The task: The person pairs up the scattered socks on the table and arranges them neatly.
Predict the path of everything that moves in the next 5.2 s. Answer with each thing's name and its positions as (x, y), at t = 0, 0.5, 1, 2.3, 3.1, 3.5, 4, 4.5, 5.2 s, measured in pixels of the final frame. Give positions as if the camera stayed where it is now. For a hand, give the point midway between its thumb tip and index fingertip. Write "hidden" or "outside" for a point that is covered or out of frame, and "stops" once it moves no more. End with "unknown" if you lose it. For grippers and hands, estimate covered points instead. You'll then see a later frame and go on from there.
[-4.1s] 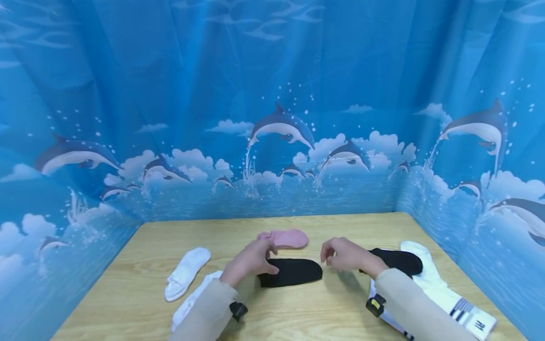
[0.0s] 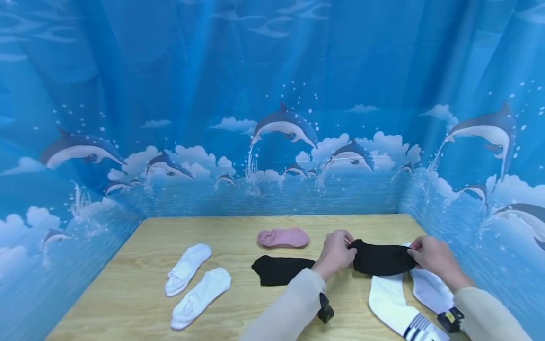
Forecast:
black ankle sock: (383, 259) (366, 255) (351, 252) (322, 254) (307, 255) (299, 256) (292, 260) (290, 262) (287, 265)
left hand: (356, 247) (341, 245) (323, 243) (295, 248) (282, 246) (274, 245) (266, 246) (262, 252) (259, 257)
right hand: (410, 252) (393, 246) (379, 244) (349, 246) (335, 247) (326, 250) (319, 251) (315, 254) (312, 257)

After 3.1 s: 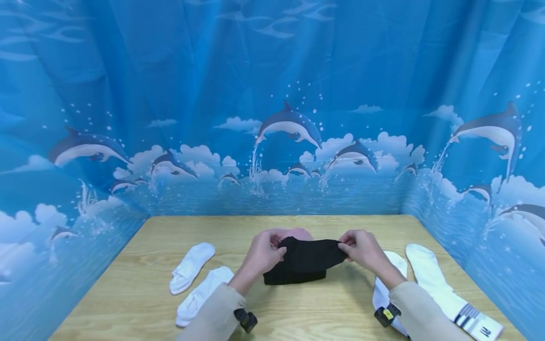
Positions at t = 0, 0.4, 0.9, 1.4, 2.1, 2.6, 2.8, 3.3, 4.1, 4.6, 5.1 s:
black ankle sock: (311, 255) (303, 256) (295, 259) (293, 262) (291, 265) stops
left hand: (286, 246) (278, 245) (270, 245) (266, 252) (263, 257) (263, 257) (262, 257) (263, 256) (276, 266) (275, 270) (272, 268)
right hand: (339, 247) (329, 250) (323, 251) (318, 254) (315, 257) (316, 257) (316, 259) (314, 256) (308, 265) (311, 270) (311, 270)

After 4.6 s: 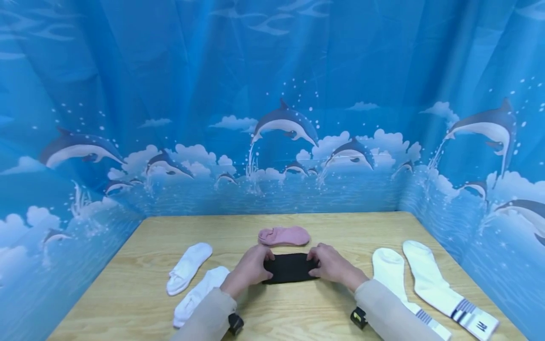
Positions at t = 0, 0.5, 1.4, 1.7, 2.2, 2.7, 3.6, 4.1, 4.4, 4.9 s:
black ankle sock: (289, 267) (289, 267) (288, 267) (288, 267) (288, 267) (288, 265) (287, 263) (286, 258) (285, 255) (285, 251)
left hand: (272, 269) (269, 268) (274, 272) (273, 272) (273, 272) (272, 270) (267, 265) (267, 260) (267, 257) (267, 252)
right hand: (308, 269) (309, 268) (304, 271) (306, 271) (306, 271) (305, 266) (309, 265) (307, 261) (307, 258) (306, 254)

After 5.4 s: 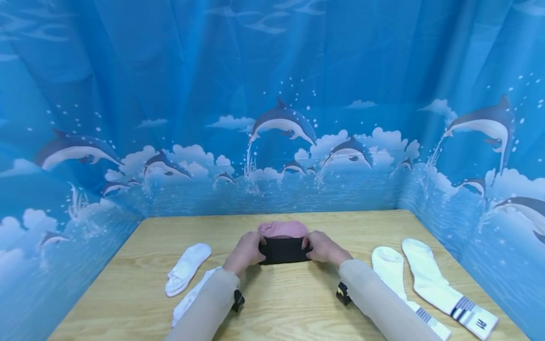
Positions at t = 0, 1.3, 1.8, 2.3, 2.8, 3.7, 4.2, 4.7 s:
black ankle sock: (284, 250) (284, 255) (282, 254) (282, 255) (271, 256) stops
white ankle sock: (193, 290) (193, 290) (193, 290) (193, 290) (193, 290) (193, 290) (197, 295) (201, 302)
left hand: (265, 252) (269, 252) (268, 256) (266, 252) (225, 258) (177, 302) (178, 311) (183, 313)
right hand: (304, 253) (299, 250) (299, 256) (298, 254) (283, 251) (241, 267) (228, 271) (232, 279)

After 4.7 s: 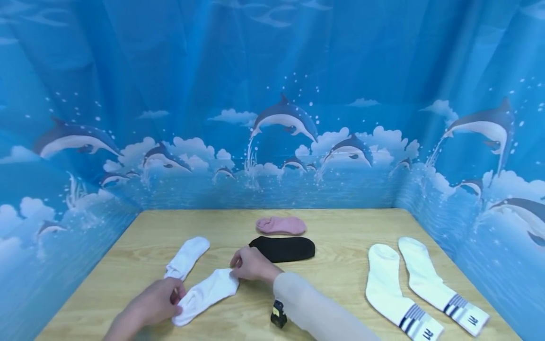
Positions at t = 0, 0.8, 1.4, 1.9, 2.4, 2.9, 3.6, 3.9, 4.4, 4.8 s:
white ankle sock: (205, 294) (223, 283) (248, 273) (263, 268) (267, 267) (274, 267) (280, 264) (280, 270) (281, 278) (283, 282)
left hand: (182, 306) (201, 287) (227, 271) (240, 266) (243, 264) (250, 263) (251, 260) (253, 260) (255, 269) (258, 269)
right hand: (231, 273) (248, 266) (269, 260) (284, 255) (290, 253) (296, 252) (306, 254) (305, 261) (308, 269) (309, 272)

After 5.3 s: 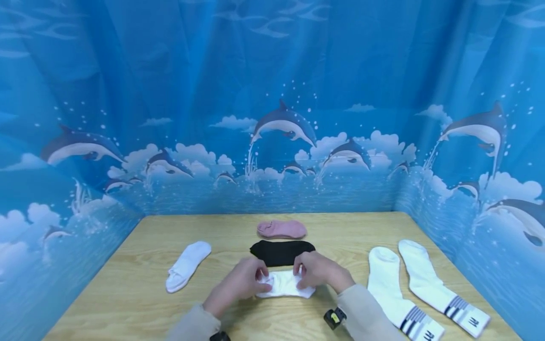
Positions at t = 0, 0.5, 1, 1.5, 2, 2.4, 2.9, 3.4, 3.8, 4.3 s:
right hand: (298, 283) (300, 286) (296, 284) (297, 291) (299, 290) (299, 290) (299, 287) (286, 288) (295, 289) (300, 287)

